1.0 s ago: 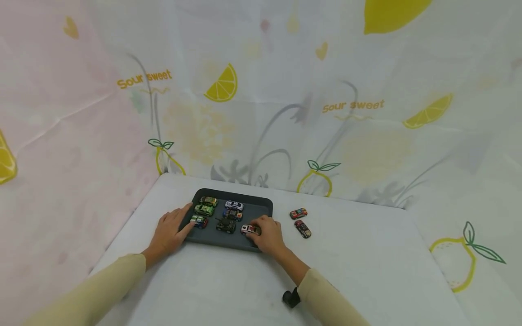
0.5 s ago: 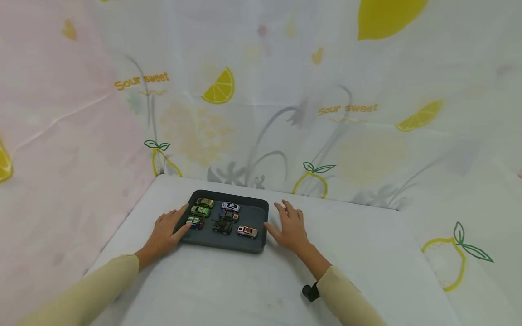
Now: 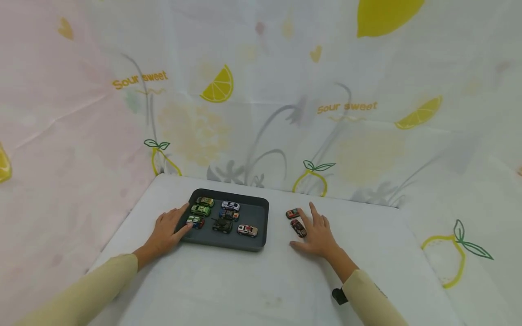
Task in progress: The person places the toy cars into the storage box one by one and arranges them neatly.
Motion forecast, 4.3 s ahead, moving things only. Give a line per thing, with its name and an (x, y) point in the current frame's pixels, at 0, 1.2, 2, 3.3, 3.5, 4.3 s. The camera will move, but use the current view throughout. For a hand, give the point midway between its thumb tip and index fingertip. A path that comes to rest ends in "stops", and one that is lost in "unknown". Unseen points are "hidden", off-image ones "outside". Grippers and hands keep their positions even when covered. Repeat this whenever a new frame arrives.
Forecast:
red and black toy car: (299, 228) (287, 215) (256, 213) (251, 217) stops
right hand: (290, 226) (277, 217) (247, 213) (243, 216) stops

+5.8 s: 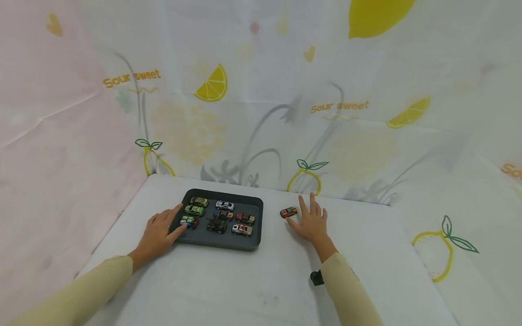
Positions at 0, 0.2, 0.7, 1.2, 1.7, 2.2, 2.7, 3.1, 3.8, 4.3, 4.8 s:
orange toy car: (289, 212) (289, 212) (289, 212) (287, 212) (288, 208) (285, 208) (278, 197) (266, 196) (251, 202) stops
right hand: (290, 208) (297, 211) (303, 215) (277, 215) (283, 209) (281, 210) (271, 199) (258, 197) (242, 202) stops

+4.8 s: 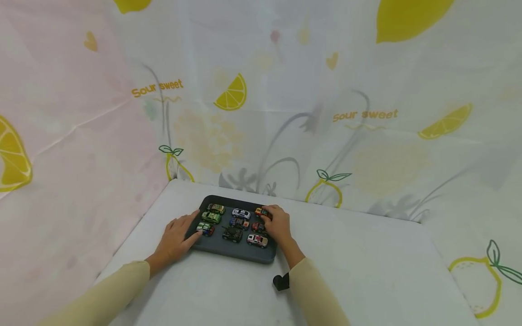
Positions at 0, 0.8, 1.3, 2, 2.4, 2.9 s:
right hand: (257, 212) (256, 215) (256, 215) (256, 214) (248, 213) (234, 223)

